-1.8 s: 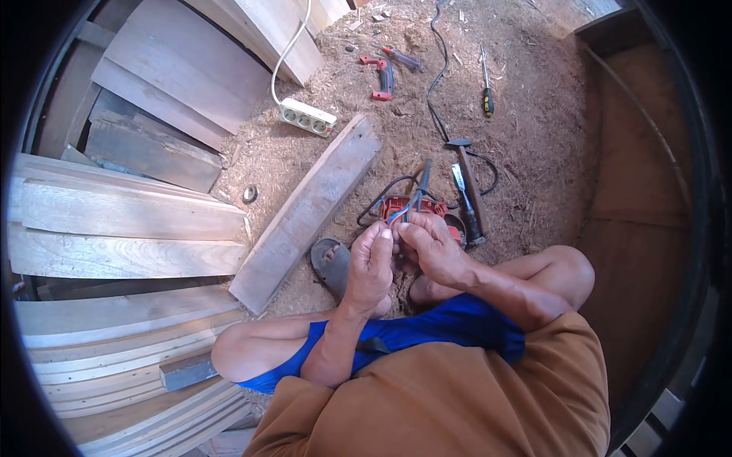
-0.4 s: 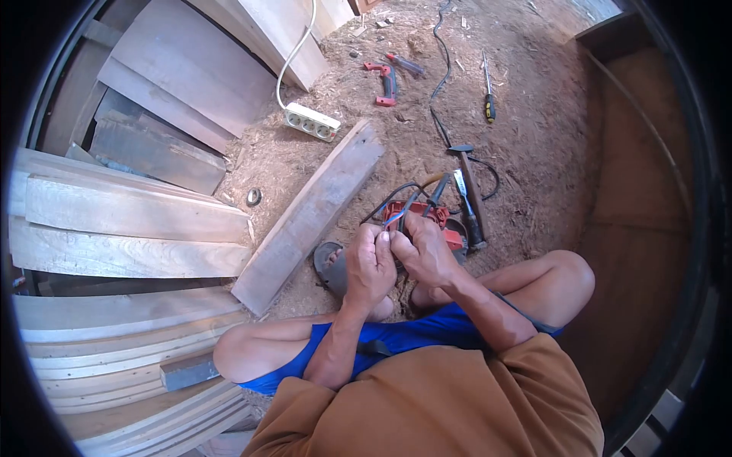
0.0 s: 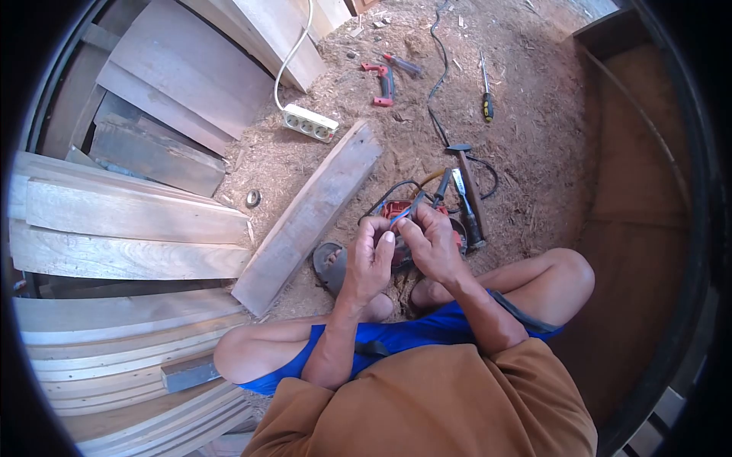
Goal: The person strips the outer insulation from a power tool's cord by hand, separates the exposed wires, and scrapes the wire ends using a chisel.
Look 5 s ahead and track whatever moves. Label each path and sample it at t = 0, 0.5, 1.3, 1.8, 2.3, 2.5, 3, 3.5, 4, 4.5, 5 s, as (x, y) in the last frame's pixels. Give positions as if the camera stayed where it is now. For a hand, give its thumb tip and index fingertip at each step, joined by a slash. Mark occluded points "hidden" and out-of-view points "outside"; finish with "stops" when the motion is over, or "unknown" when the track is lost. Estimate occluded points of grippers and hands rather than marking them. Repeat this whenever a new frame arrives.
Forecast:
black power cord with stripped wires: (416, 201) (397, 212) (415, 200) (413, 186) (420, 185) (420, 185) (421, 194) (434, 196) (409, 192) (407, 200) (420, 190)
left hand: (391, 233)/(392, 232) (393, 239)/(387, 233) (389, 250)/(387, 258) (391, 245)/(392, 250) (385, 246)/(390, 254) (389, 248)/(395, 256) (386, 251)/(384, 262) (387, 258)/(387, 265) (391, 250)/(391, 251) (354, 234)/(367, 230) (393, 244)/(394, 240)
right hand: (401, 223)/(402, 228) (400, 239)/(407, 240) (402, 245)/(398, 239) (403, 239)/(402, 224) (397, 236)/(401, 215) (397, 246)/(402, 224) (403, 250)/(408, 241) (406, 249)/(406, 245) (404, 249)/(394, 225) (413, 230)/(412, 217) (424, 224)/(425, 209)

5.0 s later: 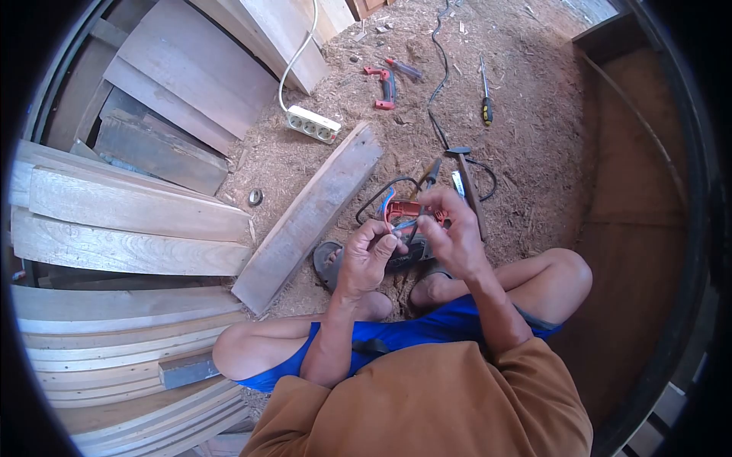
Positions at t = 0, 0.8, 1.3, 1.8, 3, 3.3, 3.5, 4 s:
black power cord with stripped wires: (420, 186) (432, 208) (436, 212) (421, 228) (368, 184) (370, 191) (366, 201) (350, 189)
left hand: (393, 239)/(394, 236) (396, 241)/(404, 239) (380, 237)/(388, 245) (351, 225)/(378, 221) (363, 212)/(361, 211) (362, 198)/(359, 195) (341, 200)/(339, 197) (298, 198)/(301, 196)
right hand: (423, 220)/(425, 204) (405, 250)/(411, 247) (401, 255)/(408, 263) (476, 192)/(465, 178) (382, 175)/(399, 177) (403, 159)/(397, 169) (423, 141)/(409, 147) (408, 271)/(410, 247)

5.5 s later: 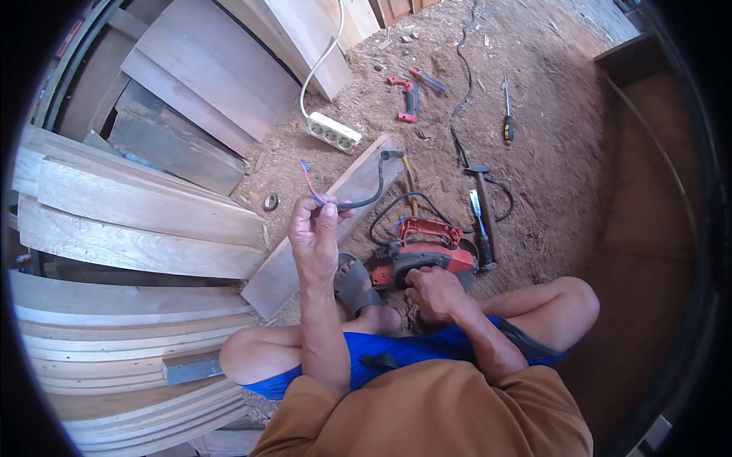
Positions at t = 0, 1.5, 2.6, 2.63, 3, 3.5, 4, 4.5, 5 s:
left hand: (329, 205)/(332, 201) (328, 204)/(335, 206) (402, 242)/(401, 228) (401, 241)/(400, 228) (396, 238)/(397, 226) (391, 238)/(390, 226) (391, 242)/(389, 234) stops
right hand: (411, 292)/(413, 282) (426, 193)/(422, 191) (429, 199)/(426, 196) (430, 200)/(427, 198) (436, 207)/(434, 205) (436, 209)/(433, 206) (441, 207)/(437, 206) (445, 248)/(445, 239) (431, 278)/(440, 258)

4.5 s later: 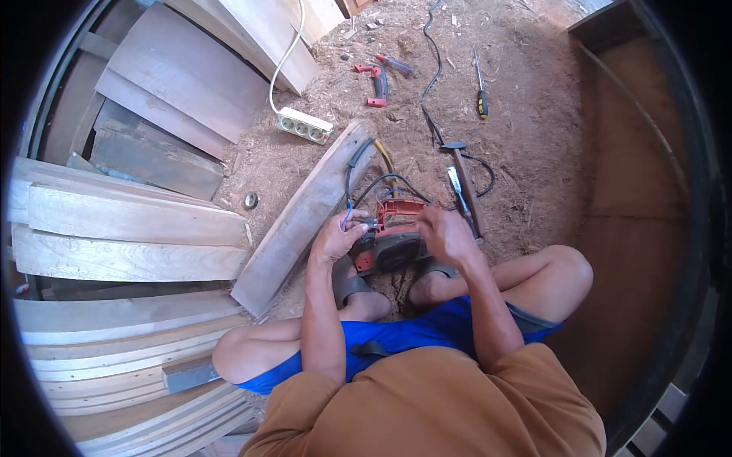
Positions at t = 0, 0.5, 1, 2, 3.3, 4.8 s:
short black cord stub with switch: hidden (449, 206) (449, 206) hidden hidden (402, 220)
left hand: (367, 228)/(368, 218) (368, 224)/(370, 221) (369, 224)/(370, 218) (370, 229)/(369, 218) (368, 231)/(369, 217) (358, 211)/(355, 202)
right hand: (422, 226)/(422, 217) (412, 258)/(419, 237) (412, 258)/(420, 238) (419, 207)/(418, 201) (413, 208)/(413, 203) (408, 226)/(408, 221)

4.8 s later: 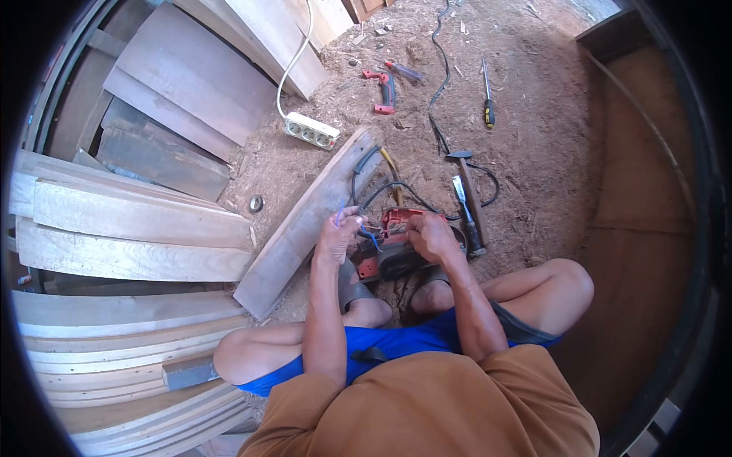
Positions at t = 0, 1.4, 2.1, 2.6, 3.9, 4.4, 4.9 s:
short black cord stub with switch: (406, 228) (407, 190) (414, 187) (413, 192) (408, 197) stops
left hand: (362, 219)/(360, 209) (384, 227)/(389, 229) (390, 239)/(390, 231) (379, 234)/(382, 226) (374, 236)/(377, 227) stops
right hand: (412, 235)/(412, 230) (411, 181)/(415, 191) (422, 173)/(424, 179) (423, 177)/(424, 183) (419, 182)/(420, 189) stops

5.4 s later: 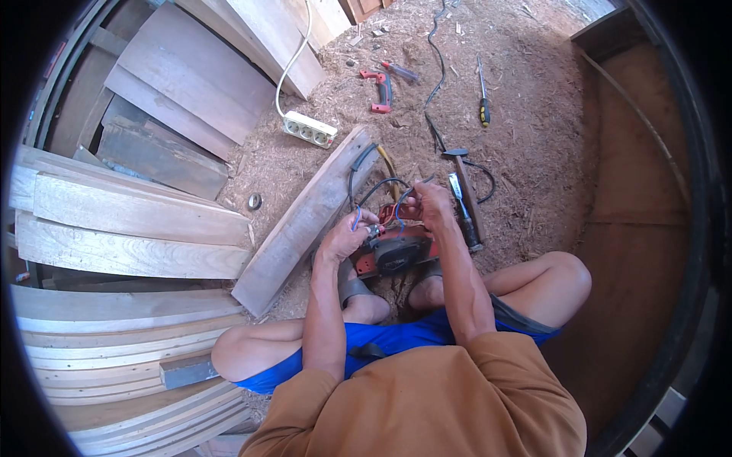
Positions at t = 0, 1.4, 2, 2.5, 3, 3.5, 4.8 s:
short black cord stub with switch: (406, 193) (398, 192) (391, 199) (389, 192) (383, 197) (387, 186) (384, 190)
left hand: (369, 232)/(377, 223) (369, 228)/(375, 222) (366, 229)/(375, 225) (362, 222)/(369, 220) (370, 221)/(372, 221) (373, 222)/(376, 223) (364, 206)/(364, 208)
right hand: (415, 181)/(415, 187) (405, 184)/(402, 190) (393, 193)/(389, 197) (400, 190)/(398, 196) (384, 201)/(373, 189) (375, 209)/(374, 211) (373, 206)/(374, 201)

